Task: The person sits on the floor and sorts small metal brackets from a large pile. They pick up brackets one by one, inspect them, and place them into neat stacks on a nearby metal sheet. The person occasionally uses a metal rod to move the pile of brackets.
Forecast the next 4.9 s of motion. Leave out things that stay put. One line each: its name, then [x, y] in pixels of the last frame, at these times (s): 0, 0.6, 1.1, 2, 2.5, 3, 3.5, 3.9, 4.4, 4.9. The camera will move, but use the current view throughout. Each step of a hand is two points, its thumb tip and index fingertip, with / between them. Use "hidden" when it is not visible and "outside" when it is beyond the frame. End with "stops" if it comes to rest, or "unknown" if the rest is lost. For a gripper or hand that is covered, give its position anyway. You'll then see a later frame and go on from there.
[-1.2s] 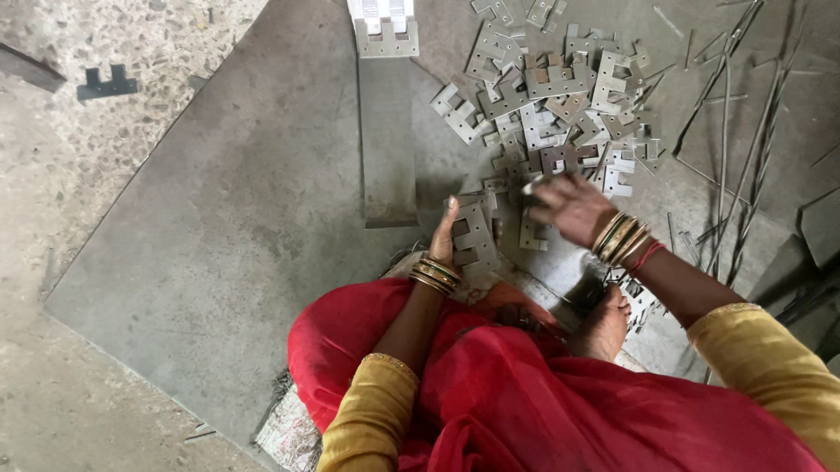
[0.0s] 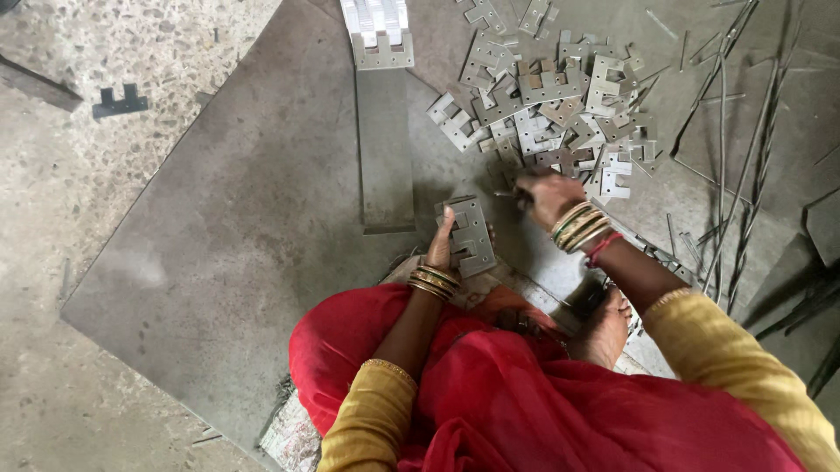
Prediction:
stack of metal brackets: [469, 236] [466, 232] [471, 233] [478, 237] [487, 233] [474, 238] [489, 236] [482, 237] [478, 239] [484, 244]
notched metal bracket: hidden [555, 193] [538, 225] hidden hidden hidden hidden hidden hidden hidden
notched metal bracket: hidden hidden hidden [589, 189] [550, 223] [526, 237] [526, 237] [535, 242] [555, 242] [488, 250]
notched metal bracket: hidden hidden hidden [609, 174] [587, 215] [582, 198] [589, 195] [486, 240] hidden hidden
left hand: [446, 209]/[478, 217] [448, 206]/[484, 217] [445, 200]/[483, 217] [483, 225]/[497, 231] [482, 223]/[496, 214] [474, 219]/[490, 217] [489, 227]/[490, 221] [480, 225]/[491, 221] [471, 221]/[488, 217] [485, 233]/[490, 220]
right hand: [534, 202]/[524, 179] [539, 215]/[569, 202] [543, 244]/[548, 219] [606, 191]/[625, 174] [607, 231]/[603, 205] [584, 216]/[621, 202] [619, 216]/[612, 206] [531, 243]/[571, 224] [569, 234]/[567, 217] [523, 242]/[521, 206]

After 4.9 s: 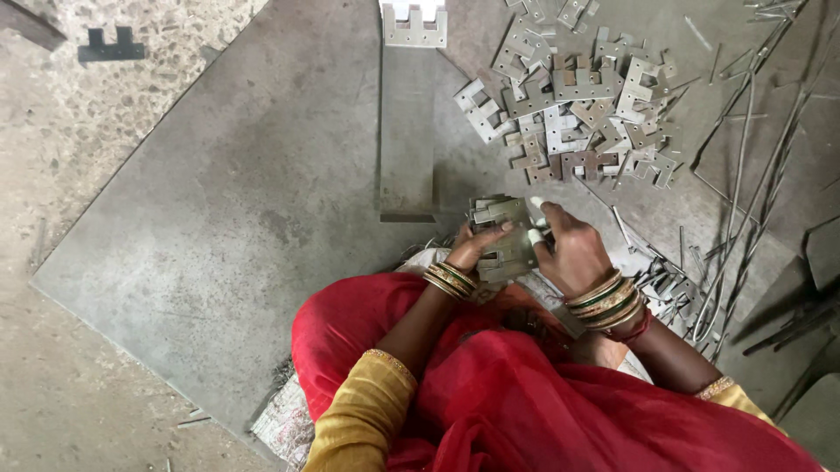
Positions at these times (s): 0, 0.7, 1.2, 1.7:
stack of metal brackets: [500, 237] [442, 195] [415, 198] [422, 198]
left hand: [502, 227]/[506, 214] [420, 216]/[428, 191] [377, 145]/[402, 166] [360, 166]/[388, 149]
right hand: [542, 239]/[544, 202] [456, 215]/[465, 157] [430, 212]/[432, 164] [443, 208]/[441, 149]

